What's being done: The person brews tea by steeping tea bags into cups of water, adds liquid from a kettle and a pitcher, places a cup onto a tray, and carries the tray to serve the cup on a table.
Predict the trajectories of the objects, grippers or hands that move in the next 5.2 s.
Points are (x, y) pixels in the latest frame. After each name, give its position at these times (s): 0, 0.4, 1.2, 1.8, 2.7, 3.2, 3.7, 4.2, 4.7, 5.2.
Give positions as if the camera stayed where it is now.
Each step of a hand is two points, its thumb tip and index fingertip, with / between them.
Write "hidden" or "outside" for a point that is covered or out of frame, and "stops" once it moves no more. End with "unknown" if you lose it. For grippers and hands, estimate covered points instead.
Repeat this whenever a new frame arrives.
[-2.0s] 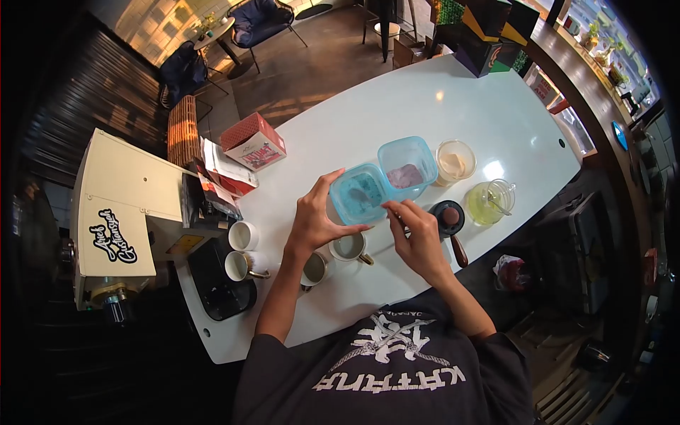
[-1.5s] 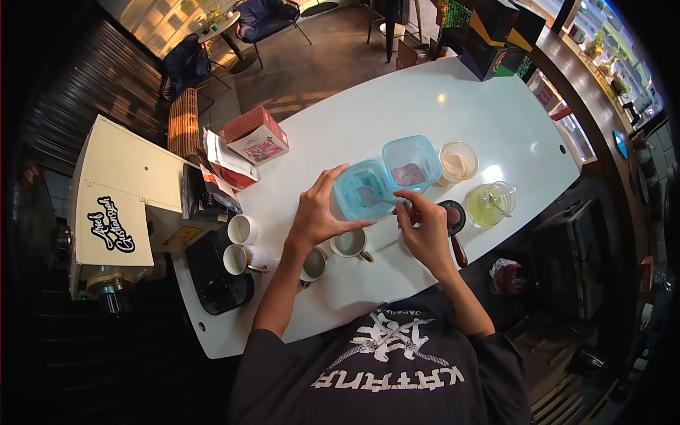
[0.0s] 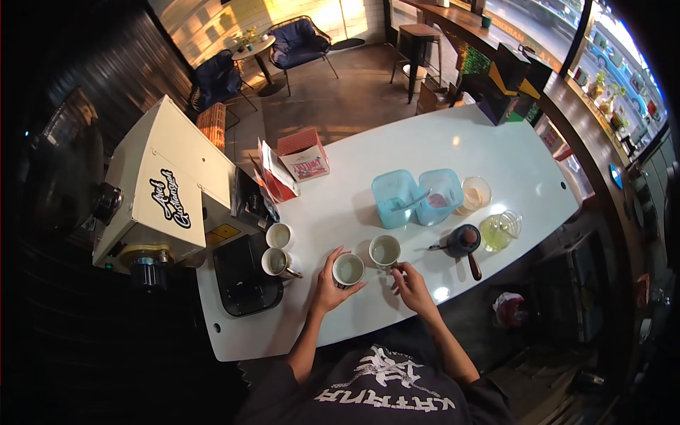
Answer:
white mug with gold handle: (385, 252) (386, 261) (405, 286) (425, 312) (425, 320) (476, 336) (562, 349) (618, 342) (636, 339) (640, 337)
left hand: (364, 284)/(342, 247) (364, 283)/(349, 253) (358, 291)/(340, 252) (366, 281)/(348, 251) (396, 331)/(399, 284) (461, 353)/(483, 315) (543, 366)/(559, 342) (602, 355)/(612, 342) (623, 353)/(630, 340) (629, 350)/(635, 336)
right hand: (392, 274)/(392, 268) (387, 280)/(385, 286) (406, 304)/(404, 308) (423, 332)/(425, 331) (424, 338)/(422, 339) (474, 353)/(472, 351) (550, 363)/(546, 364) (619, 365)/(617, 365) (641, 341)/(640, 347) unknown

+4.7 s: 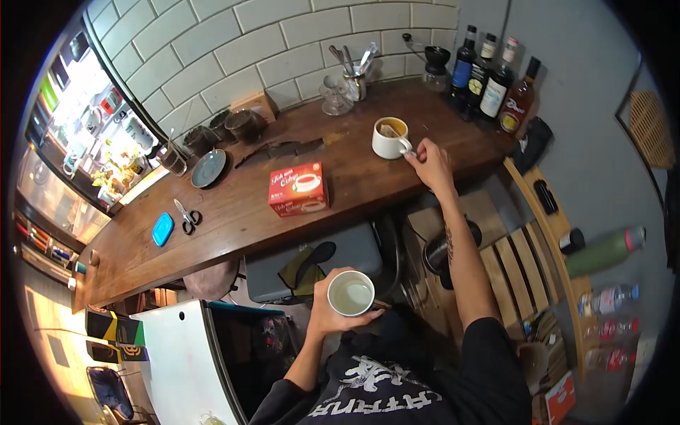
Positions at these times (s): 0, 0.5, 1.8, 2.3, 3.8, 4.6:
white mug with gold handle: (351, 293) (369, 237) (355, 234) (348, 251) (336, 259) (323, 273)
tea bag with string and tag: (389, 131) (392, 130) (356, 232) (345, 249) (331, 259) (313, 271)
left hand: (378, 311)/(362, 279) (394, 250)/(375, 224) (385, 242)/(356, 212) (376, 257)/(346, 228) (367, 268)/(334, 234) (351, 273)/(318, 250)
right hand: (408, 155)/(421, 154) (406, 122)/(407, 127) (367, 206)/(364, 209) (350, 230)/(347, 228) (341, 239)/(336, 241) (336, 257)/(321, 255)

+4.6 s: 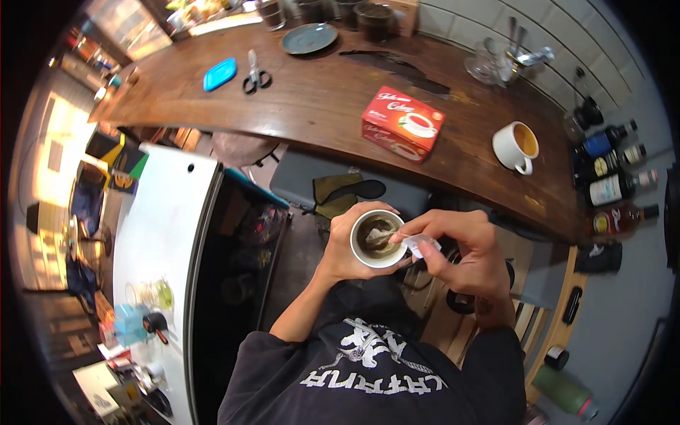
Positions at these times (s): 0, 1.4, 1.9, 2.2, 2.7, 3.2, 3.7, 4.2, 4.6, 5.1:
white mug with gold handle: (379, 238) (166, 405) (163, 398) (162, 398) (162, 397) (160, 392) (158, 396) (151, 397) stops
tea bag with string and tag: (377, 237) (159, 412) (153, 404) (153, 403) (148, 405) (145, 402) (140, 401) (135, 403) (128, 405) (124, 395)
left hand: (406, 257)/(393, 212) (168, 399)/(156, 398) (165, 393)/(155, 393) (165, 396)/(154, 391) (168, 400)/(156, 391) (166, 396)/(155, 387) (164, 401)/(152, 389) (158, 403)/(146, 389) stops
right hand: (419, 249)/(406, 237) (155, 405)/(155, 405) (150, 398)/(150, 397) (153, 400)/(152, 400) (149, 405)/(148, 403) (142, 397)/(143, 398) (130, 390)/(131, 389) (126, 394)/(128, 394) (122, 399)/(124, 400) (118, 390)/(119, 391)

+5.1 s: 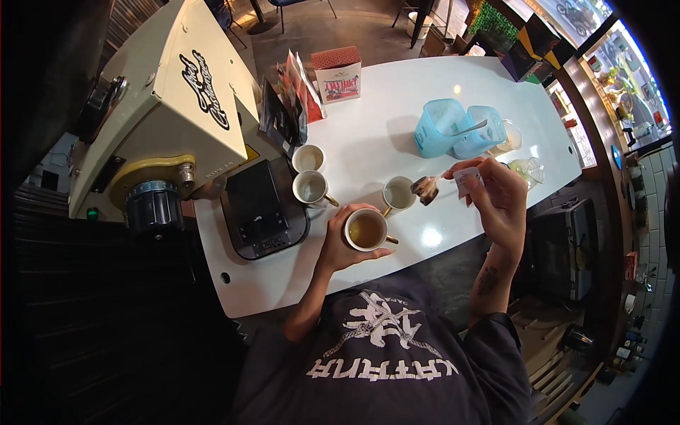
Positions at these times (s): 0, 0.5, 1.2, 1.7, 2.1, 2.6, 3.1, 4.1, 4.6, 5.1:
white mug with gold handle: (365, 229) (356, 230) (360, 225) (362, 222) (364, 222) (367, 221) (368, 220) (368, 220) (369, 220) (379, 223)
tea bag with string and tag: (425, 189) (407, 188) (400, 192) (398, 194) (399, 193) (402, 191) stops
left hand: (388, 251)/(375, 213) (378, 250)/(362, 213) (382, 245)/(366, 209) (384, 244)/(369, 205) (381, 248)/(363, 196) (382, 243)/(368, 201) (382, 239)/(370, 203) (381, 237)/(370, 203) (381, 235)/(371, 202) (388, 210)/(378, 183)
right hand: (463, 177)/(456, 179) (437, 175)/(433, 179) (422, 179)/(421, 183) (414, 187)/(414, 191) (413, 186)/(412, 191) (418, 181)/(417, 188) (417, 185)/(418, 189) (416, 189)/(415, 193) (426, 188)/(430, 196) (426, 184)/(428, 191)

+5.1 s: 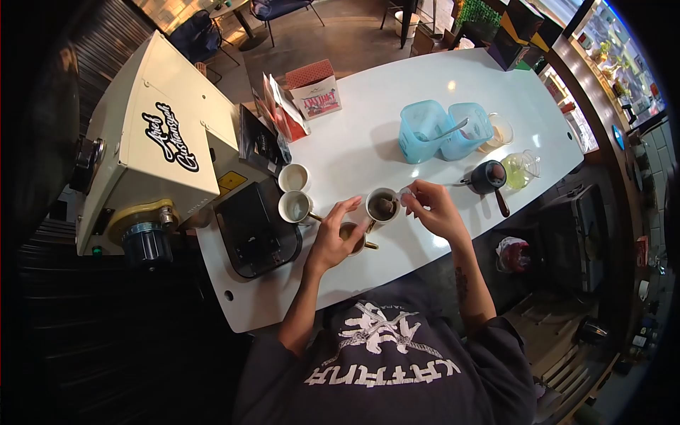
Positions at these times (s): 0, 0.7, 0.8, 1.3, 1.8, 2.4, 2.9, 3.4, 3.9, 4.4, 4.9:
left hand: (368, 224)/(359, 197) (395, 224)/(377, 192) (392, 224)/(375, 193) (394, 225)/(376, 196) (385, 226)/(368, 190) (361, 223)/(351, 190) (355, 217)/(347, 190) (361, 218)/(353, 192) (367, 222)/(360, 195) (382, 229)/(369, 188) (387, 225)/(379, 187)
right hand: (405, 194)/(408, 201) (404, 183)/(407, 189) (410, 191)/(414, 197) (382, 177)/(382, 186) (401, 215)/(402, 217) (403, 173)/(407, 184) (370, 201)/(370, 206) (399, 201)/(406, 206) (397, 183)/(400, 188) (396, 199)/(398, 204) (399, 199)/(400, 202)

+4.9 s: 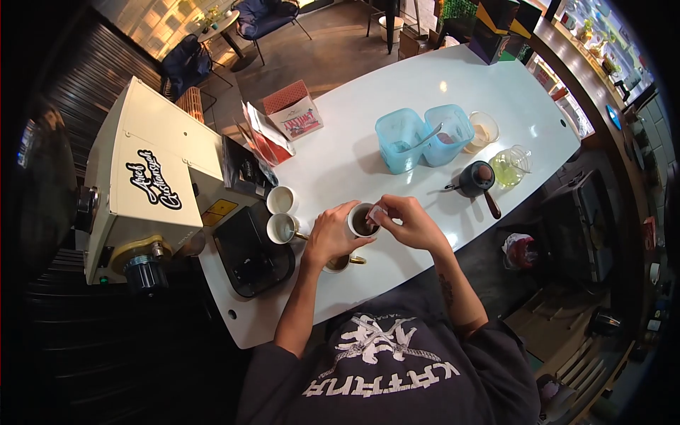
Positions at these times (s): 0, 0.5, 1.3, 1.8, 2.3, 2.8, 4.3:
white mug with gold handle: (363, 220) (380, 210) (386, 206) (391, 204) (393, 201) (395, 209) (485, 264)
tea bag with string and tag: (368, 222) (383, 212) (388, 209) (392, 204) (395, 202) (399, 210) (507, 273)
left hand: (370, 239)/(359, 203) (382, 230)/(376, 194) (391, 228)/(381, 191) (399, 224)/(385, 191) (405, 223)/(384, 189) (412, 222)/(385, 194) (490, 266)/(480, 232)
right hand: (376, 214)/(378, 217) (393, 215)/(391, 214) (404, 208)/(398, 206) (411, 193)/(404, 193) (420, 194)/(417, 197) (420, 197)/(418, 201) (551, 271)/(544, 275)

